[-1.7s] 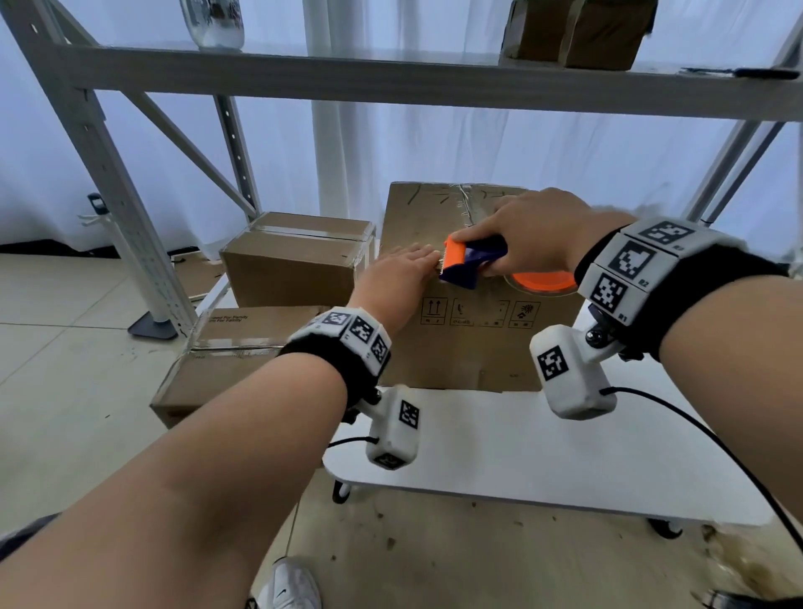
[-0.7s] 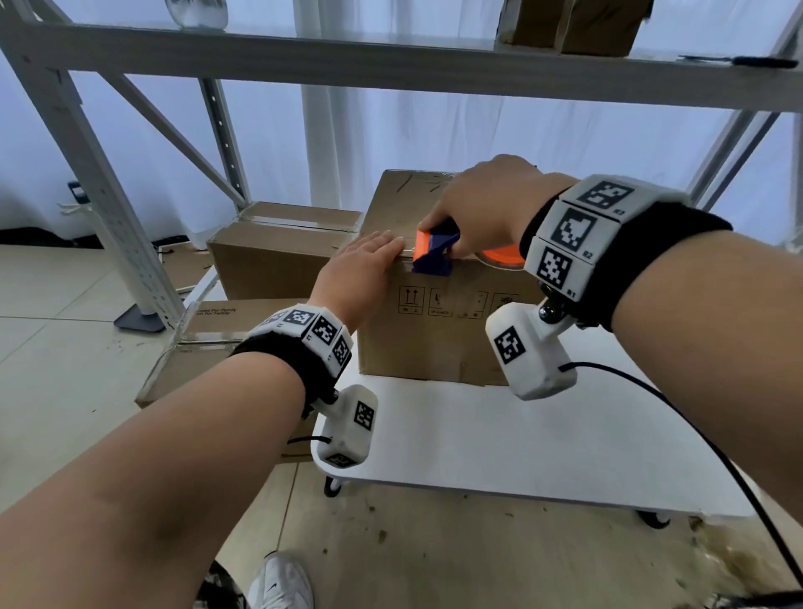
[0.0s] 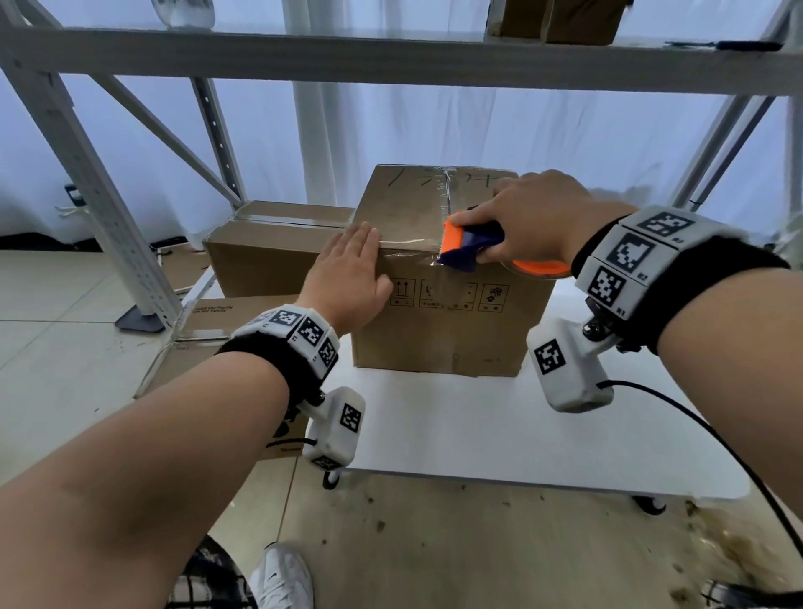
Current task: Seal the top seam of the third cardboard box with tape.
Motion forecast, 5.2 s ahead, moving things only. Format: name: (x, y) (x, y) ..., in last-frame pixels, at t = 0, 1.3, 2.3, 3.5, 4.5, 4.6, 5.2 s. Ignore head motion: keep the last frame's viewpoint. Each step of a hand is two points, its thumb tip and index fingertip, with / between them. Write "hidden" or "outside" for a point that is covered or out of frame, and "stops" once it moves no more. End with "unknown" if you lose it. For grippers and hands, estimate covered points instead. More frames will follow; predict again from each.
orange and blue tape dispenser: (504, 250) (521, 254) (492, 255) (545, 253) (575, 277) (580, 275) (593, 280)
left hand: (385, 267)/(377, 223) (438, 275)/(443, 225) (410, 270)/(431, 229) (439, 280)/(454, 230) (475, 285)/(496, 231) (474, 285)/(495, 235) (470, 289)/(493, 239)
right hand: (469, 249)/(443, 217) (485, 249)/(462, 222) (462, 242)/(442, 231) (499, 246)/(475, 213) (541, 264)/(520, 231) (542, 264)/(522, 228) (560, 275)/(543, 226)

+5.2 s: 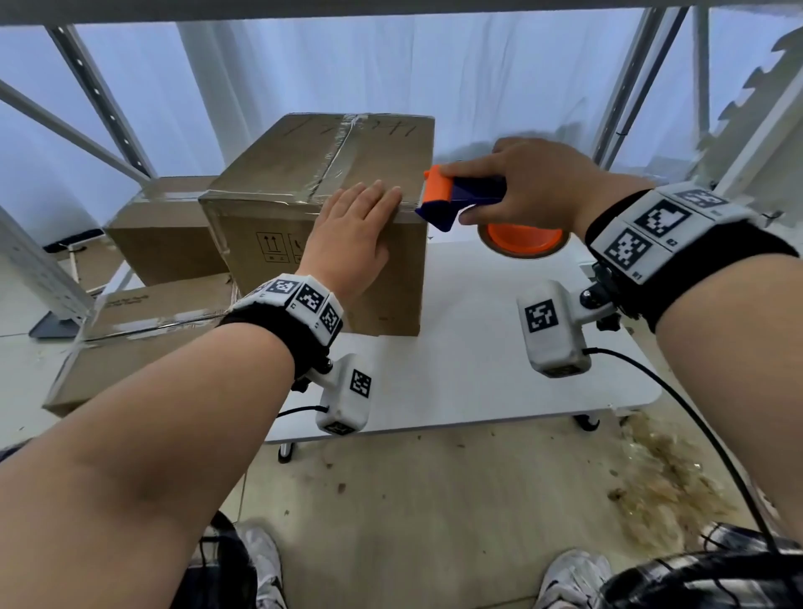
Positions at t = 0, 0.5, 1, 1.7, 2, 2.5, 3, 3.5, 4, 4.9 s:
orange and blue tape dispenser: (494, 213) (516, 210) (504, 231) (552, 266) (534, 274) (500, 285) (526, 292) (500, 303) (510, 316) (489, 333)
left hand: (380, 241)/(396, 184) (420, 245)/(423, 187) (422, 245)/(421, 185) (409, 246)/(416, 188) (408, 246)/(417, 187) (408, 244)/(419, 187) (407, 245)/(416, 186) (406, 253)/(416, 194) (407, 253)/(417, 195) (363, 236)/(368, 178)
right hand: (461, 212)/(440, 163) (479, 210)/(460, 162) (472, 225)/(462, 179) (516, 261)/(502, 226) (501, 270)/(485, 236) (467, 272)/(458, 249) (497, 280)/(495, 258) (483, 274)/(506, 267) (505, 299)/(521, 294) (443, 234)/(458, 216)

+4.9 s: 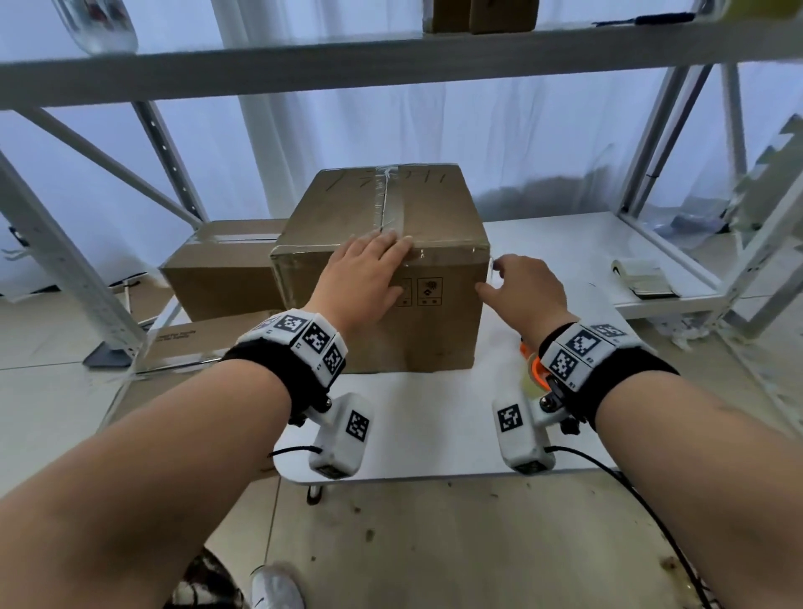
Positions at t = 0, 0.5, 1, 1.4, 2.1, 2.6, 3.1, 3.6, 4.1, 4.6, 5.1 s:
left hand: (403, 282)/(408, 228) (407, 284)/(406, 228) (292, 230)/(307, 243) (308, 271)/(311, 243) (310, 281)/(308, 238) (335, 261)/(338, 232) (338, 240)/(322, 239) (340, 246)/(344, 221) (374, 250)/(370, 228) (417, 244)/(424, 222) (439, 258)/(446, 226)
right hand: (479, 280)/(493, 262) (537, 308)/(536, 306) (341, 231)/(342, 213) (310, 258)/(318, 231) (315, 266)/(325, 232) (347, 266)/(362, 226) (368, 259)/(375, 224) (370, 245)/(373, 222) (395, 246)/(396, 222) (445, 203)/(441, 187) (510, 198)/(505, 207)

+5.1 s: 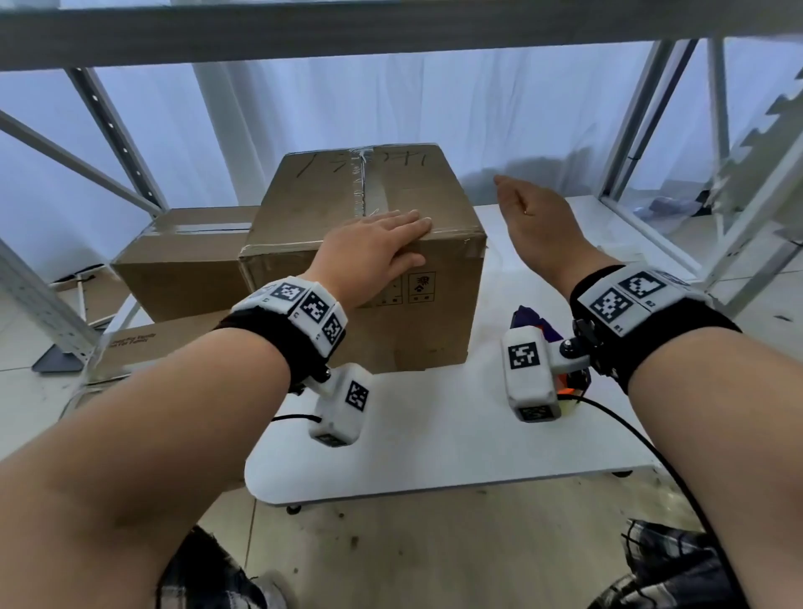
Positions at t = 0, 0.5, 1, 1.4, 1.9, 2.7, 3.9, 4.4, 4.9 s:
left hand: (424, 254)/(430, 217) (457, 247)/(463, 212) (471, 247)/(475, 209) (471, 244)/(480, 207) (469, 245)/(476, 208) (452, 257)/(449, 211) (451, 256)/(454, 214) (448, 236)/(453, 217) (458, 246)/(458, 214)
right hand: (502, 186)/(495, 196) (469, 285)/(500, 232) (484, 266)/(488, 255) (501, 268)/(498, 273) (481, 279)/(477, 284) (479, 249)/(477, 242) (455, 299)/(466, 226) (446, 290)/(468, 216) (448, 281)/(483, 285)

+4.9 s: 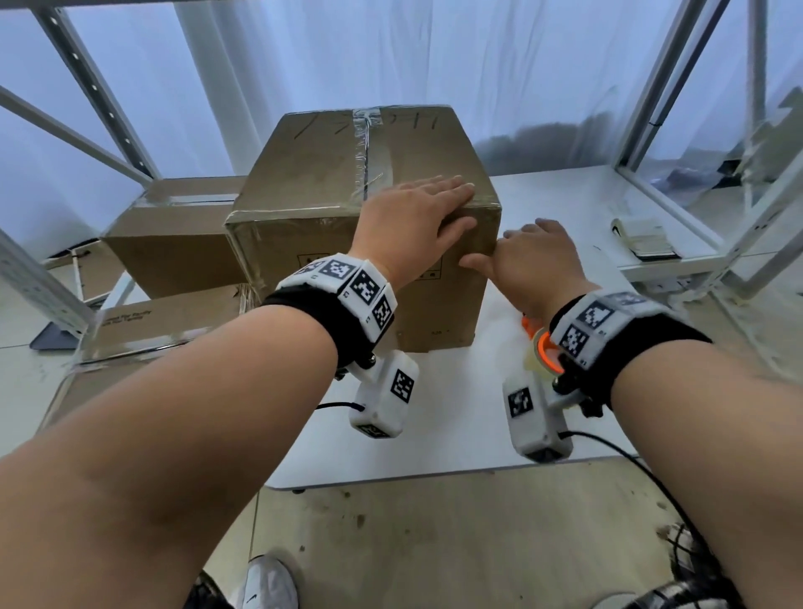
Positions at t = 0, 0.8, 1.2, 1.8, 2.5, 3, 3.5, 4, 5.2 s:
orange and blue tape dispenser: (542, 348) (542, 348) (542, 348) (542, 348) (542, 348) (542, 348) (542, 348) (542, 348) (587, 371)
large cardboard box with handwriting: (366, 227) (366, 227) (377, 230) (348, 248) (370, 231) (370, 139) (363, 174) (367, 191) (391, 212)
left hand: (474, 214)/(474, 178) (433, 206)/(452, 190) (300, 219)/(302, 192) (396, 280)/(422, 262) (235, 169)/(225, 191) (262, 157)/(255, 159) (315, 178)/(287, 183) (320, 180)/(295, 175) (458, 273)/(446, 261)
right hand: (462, 254)/(498, 259) (442, 186)/(436, 150) (463, 188)/(456, 171) (419, 197)/(449, 197) (463, 178)/(491, 170) (449, 148)/(462, 124) (405, 164)/(423, 145) (408, 188)/(420, 172) (523, 366)/(565, 317)

